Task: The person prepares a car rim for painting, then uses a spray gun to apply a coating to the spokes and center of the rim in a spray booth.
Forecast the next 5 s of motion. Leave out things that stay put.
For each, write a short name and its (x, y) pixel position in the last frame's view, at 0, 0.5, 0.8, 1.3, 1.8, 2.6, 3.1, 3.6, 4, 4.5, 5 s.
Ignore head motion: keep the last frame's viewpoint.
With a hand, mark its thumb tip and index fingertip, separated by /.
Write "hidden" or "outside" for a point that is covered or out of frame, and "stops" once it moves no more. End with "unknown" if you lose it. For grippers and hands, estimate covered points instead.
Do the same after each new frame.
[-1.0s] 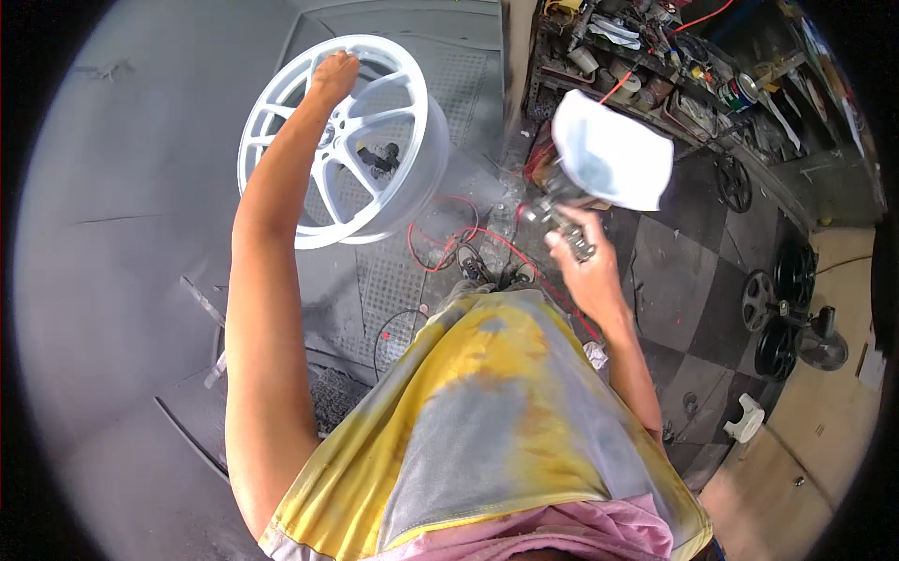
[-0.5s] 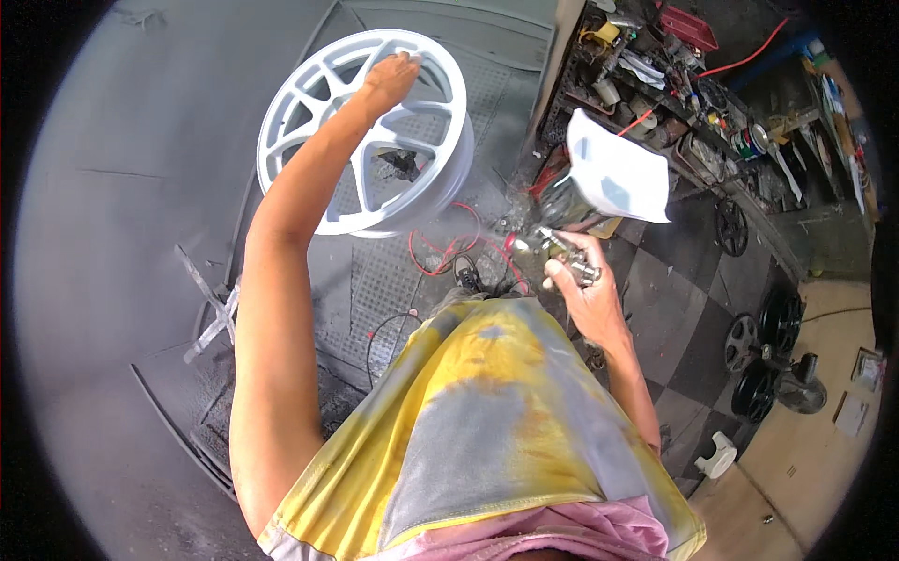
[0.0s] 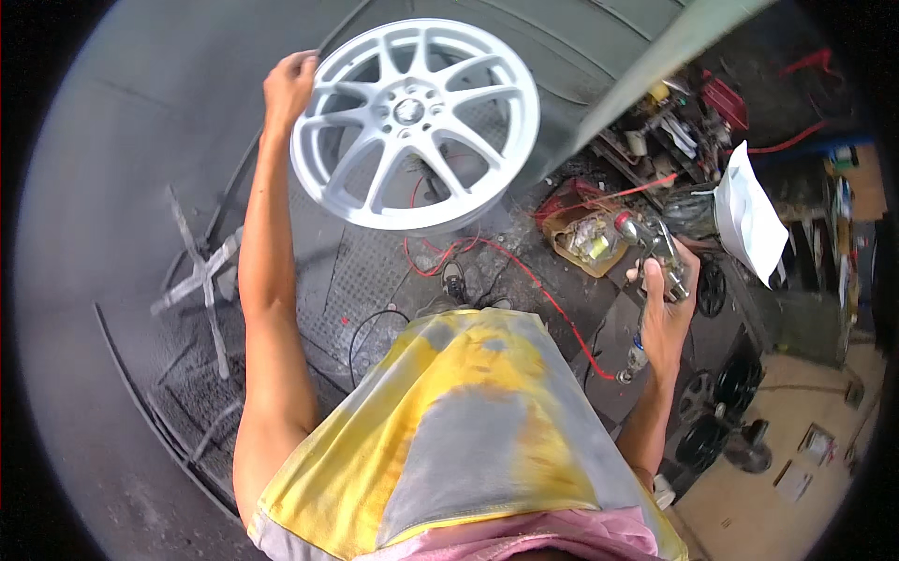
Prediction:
metal spray gun with paper-covered cup: (666, 241) (547, 130) (560, 67) (545, 44) (417, 8) (621, 13) (610, 141) (389, 112) outside (570, 38) (582, 37)
left hand: (313, 60)/(316, 52) (329, 166)/(340, 171) (332, 159)/(342, 158) (348, 194)/(355, 196) (456, 235)/(469, 229) (469, 240)/(475, 235) (507, 287)/(509, 289) (463, 255)/(467, 247) (446, 238)/(451, 231) (488, 222)/(485, 216) (395, 214)/(402, 217)
right hand: (650, 262)/(659, 239) (537, 164)/(541, 133) (545, 94)/(553, 68) (540, 71)/(541, 50) (417, 31)/(419, 17) (609, 30)/(613, 20) (615, 166)/(606, 143) (395, 142)/(389, 106) (502, 11)/outside (568, 59)/(568, 40) (572, 62)/(574, 43)

